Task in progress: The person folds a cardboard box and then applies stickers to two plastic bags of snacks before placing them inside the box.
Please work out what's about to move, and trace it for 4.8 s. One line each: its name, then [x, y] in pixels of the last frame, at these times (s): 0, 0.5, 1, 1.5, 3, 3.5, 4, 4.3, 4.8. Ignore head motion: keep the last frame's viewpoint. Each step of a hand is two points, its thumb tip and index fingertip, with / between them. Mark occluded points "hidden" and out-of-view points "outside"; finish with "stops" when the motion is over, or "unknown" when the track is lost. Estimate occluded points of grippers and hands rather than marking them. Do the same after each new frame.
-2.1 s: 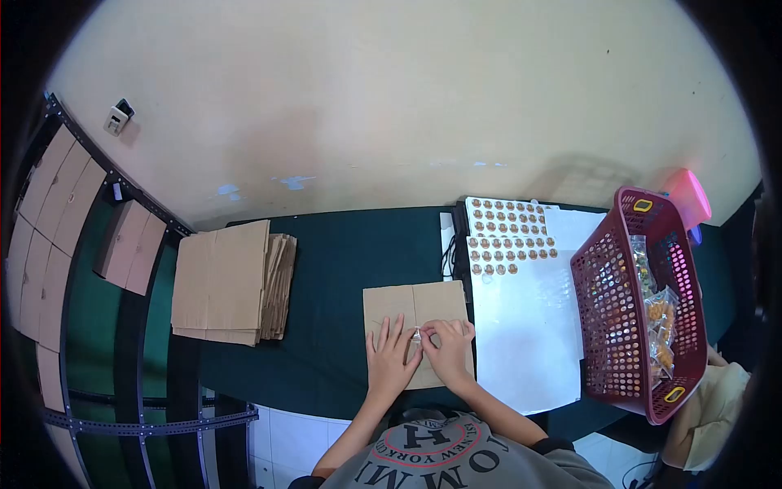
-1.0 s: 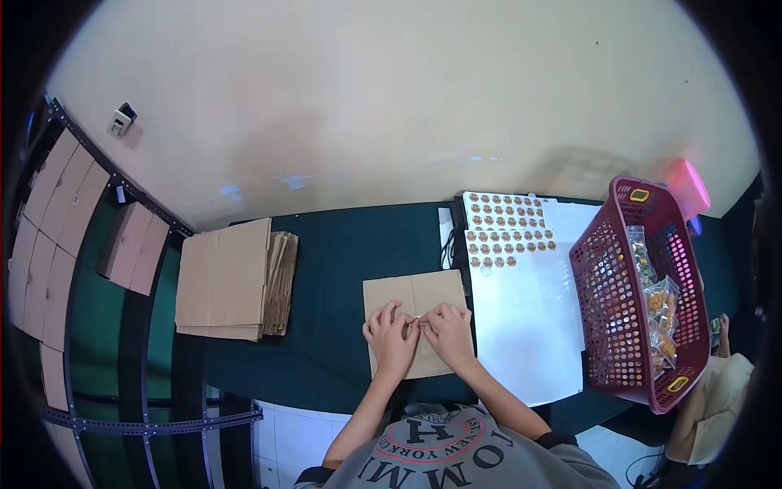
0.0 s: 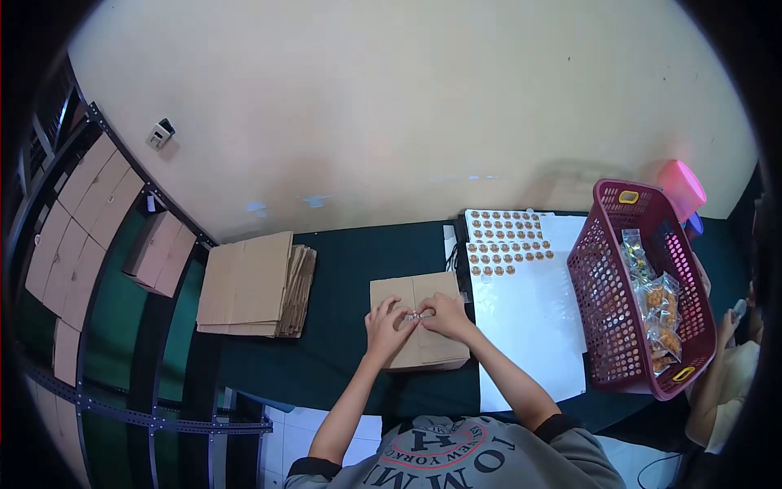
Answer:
brown cardboard box: [418, 320] [418, 322] [415, 324] [414, 323] [425, 289] [422, 325] stops
round orange sticker: [417, 315] [415, 316] [410, 317] [411, 316] hidden [425, 322] [420, 324] [422, 325] [511, 296]
left hand: [416, 323]/[409, 315] [414, 324]/[407, 315] [406, 323]/[399, 313] [387, 318]/[368, 305] [324, 328]/[356, 310] [390, 337]/[369, 321] [392, 338]/[382, 326] stops
right hand: [423, 321]/[424, 312] [422, 318]/[427, 308] [422, 317]/[426, 311] [443, 311]/[455, 297] [500, 307]/[475, 306] [464, 329]/[466, 322] [426, 331]/[426, 319] [423, 321]/[423, 320] [509, 293]/[517, 288]

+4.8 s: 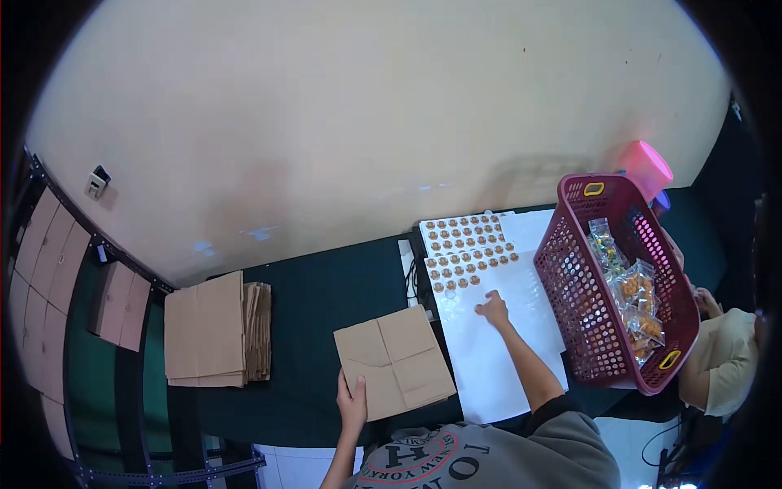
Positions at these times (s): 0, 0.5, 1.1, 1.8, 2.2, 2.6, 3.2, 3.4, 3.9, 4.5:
brown cardboard box: [393, 362] [393, 363] [380, 344] [394, 368] [399, 371] [391, 371] [389, 369] [388, 372] [386, 371] [380, 365]
left hand: [361, 379]/[348, 367] [342, 372]/[351, 366] [327, 363]/[330, 348] [347, 384]/[339, 362] [351, 388]/[351, 383] [354, 387]/[349, 379] [348, 386]/[330, 372] [358, 413]/[337, 383] [373, 418]/[340, 386] [367, 417]/[335, 385]
right hand: [476, 305]/[484, 298] [458, 325]/[466, 321] [441, 330]/[425, 335] [449, 369]/[445, 363] [448, 381]/[460, 364] [430, 388]/[436, 371] [423, 390]/[439, 358] [424, 408]/[436, 363] [419, 414]/[430, 366] [390, 355]/[377, 323]

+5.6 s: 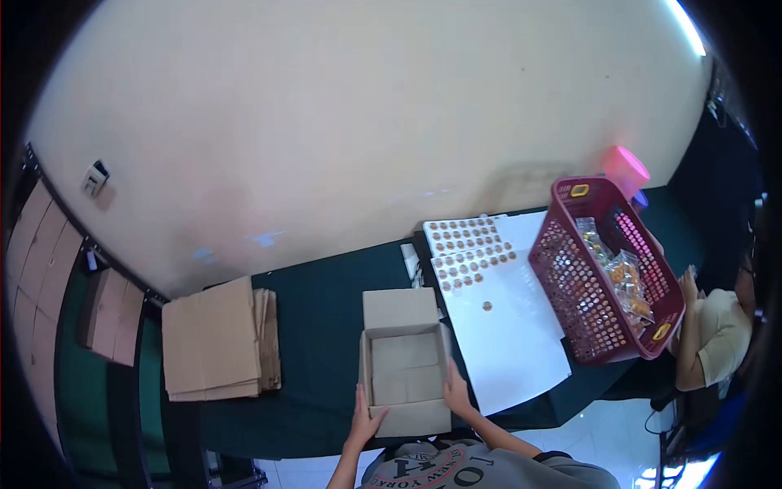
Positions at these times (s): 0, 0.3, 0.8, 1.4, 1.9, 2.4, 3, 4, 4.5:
round orange sticker: [486, 306] [486, 306] [486, 306] [486, 306] [486, 306] [487, 305] [488, 305] [486, 314] [431, 390]
clear bag of colorful candies: hidden hidden [629, 245] [586, 248] [600, 249] [572, 286] [400, 370] [401, 374] [417, 386]
left hand: [388, 409]/[361, 385] [386, 405]/[361, 385] [457, 369]/[443, 354] [455, 373]/[450, 350] [457, 369]/[450, 349] [529, 357]/[510, 328] [405, 385]/[396, 378] [400, 387]/[401, 377] [410, 398]/[412, 386]
right hand: [446, 383]/[453, 358] [444, 373]/[451, 348] [613, 308]/[610, 288] [587, 259]/[597, 243] [616, 247]/[620, 245] [595, 318]/[593, 311] [490, 307]/[497, 303] [491, 311]/[492, 313] [443, 392]/[442, 383]

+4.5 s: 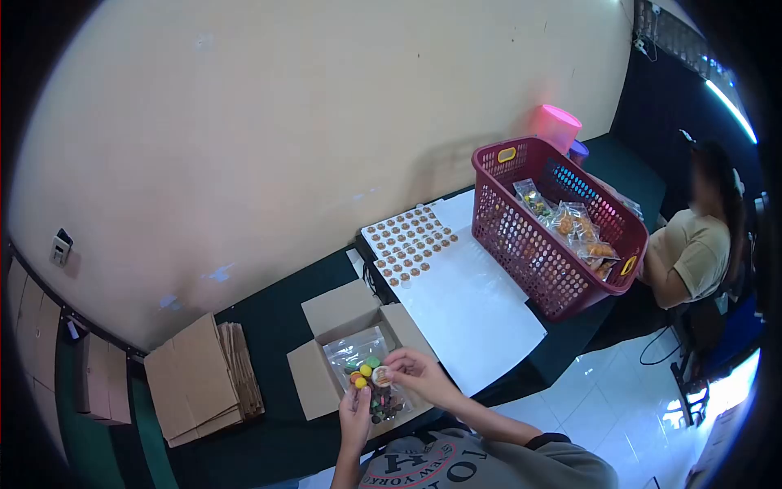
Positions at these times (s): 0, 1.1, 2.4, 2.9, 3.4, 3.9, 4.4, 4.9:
round orange sticker: [381, 375] [364, 372] [347, 374] [354, 367] [357, 377] [358, 374] [350, 365] [351, 366]
clear bag of colorful candies: [368, 374] [359, 358] [344, 363] [352, 358] [353, 365] [353, 361] [347, 352] [348, 354]
left hand: [364, 387]/[366, 376] [356, 373]/[357, 357] [339, 367]/[345, 360] [343, 359]/[346, 358] [350, 379]/[349, 365] [355, 379]/[347, 366] [346, 361]/[343, 357] [348, 363]/[342, 356]
right hand: [390, 373]/[387, 365] [373, 369]/[374, 357] [354, 379]/[355, 354] [357, 373]/[359, 345] [366, 373]/[358, 365] [360, 370]/[355, 358] [351, 371]/[347, 347] [353, 369]/[348, 351]

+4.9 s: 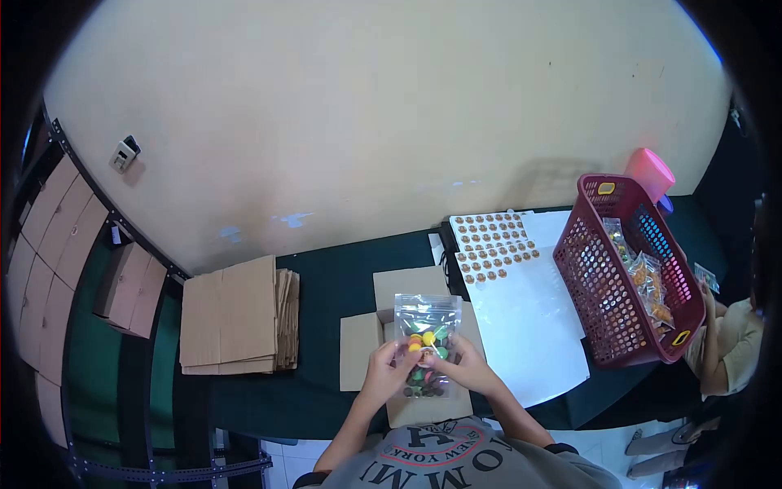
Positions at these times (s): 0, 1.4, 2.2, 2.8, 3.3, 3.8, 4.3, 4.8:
round orange sticker: [426, 357] [417, 370] hidden hidden hidden hidden hidden hidden
clear bag of colorful candies: [426, 344] [417, 354] [418, 364] [380, 362] [404, 331] [410, 363] [379, 357] [414, 327]
left hand: [421, 352]/[416, 343] [384, 334]/[389, 330] [414, 357]/[414, 355] [362, 336]/[365, 338] [401, 347]/[392, 334] [403, 344]/[404, 344] [359, 324]/[361, 332] [413, 350]/[398, 326]
right hand: [428, 361]/[426, 340] [426, 375]/[418, 352] [422, 360]/[428, 342] [399, 371]/[411, 367] [418, 348]/[424, 348] [422, 345]/[430, 333] [397, 363]/[408, 364] [431, 338]/[429, 337]

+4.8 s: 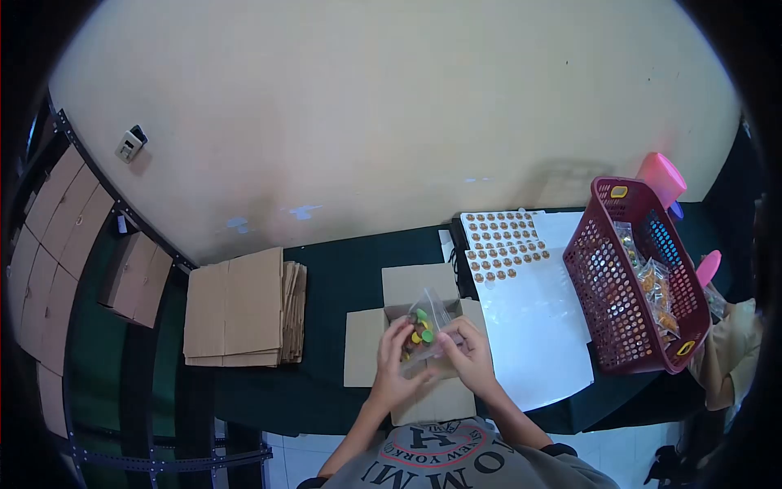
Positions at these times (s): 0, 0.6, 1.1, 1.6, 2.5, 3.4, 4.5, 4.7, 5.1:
clear bag of colorful candies: [424, 329] [412, 336] [407, 351] stops
clear bag of colorful candies: [626, 243] [626, 243] [626, 243] [626, 243] [626, 243] [626, 243] [626, 236] [630, 221] [647, 242]
left hand: [421, 350]/[407, 326] [390, 347]/[385, 331] [358, 354]/[352, 343] [411, 365]/[411, 352] [420, 366]/[412, 347] [526, 366]/[529, 355] [520, 347]/[515, 343] [518, 345]/[513, 341] [549, 324]/[547, 321]
right hand: [440, 339]/[438, 338] [423, 352]/[420, 349] [410, 357]/[423, 352] [425, 353]/[431, 340] [489, 380]/[486, 385] [628, 330]/[624, 323] [619, 250]/[627, 251] [624, 235]/[622, 240] [654, 272]/[640, 275]

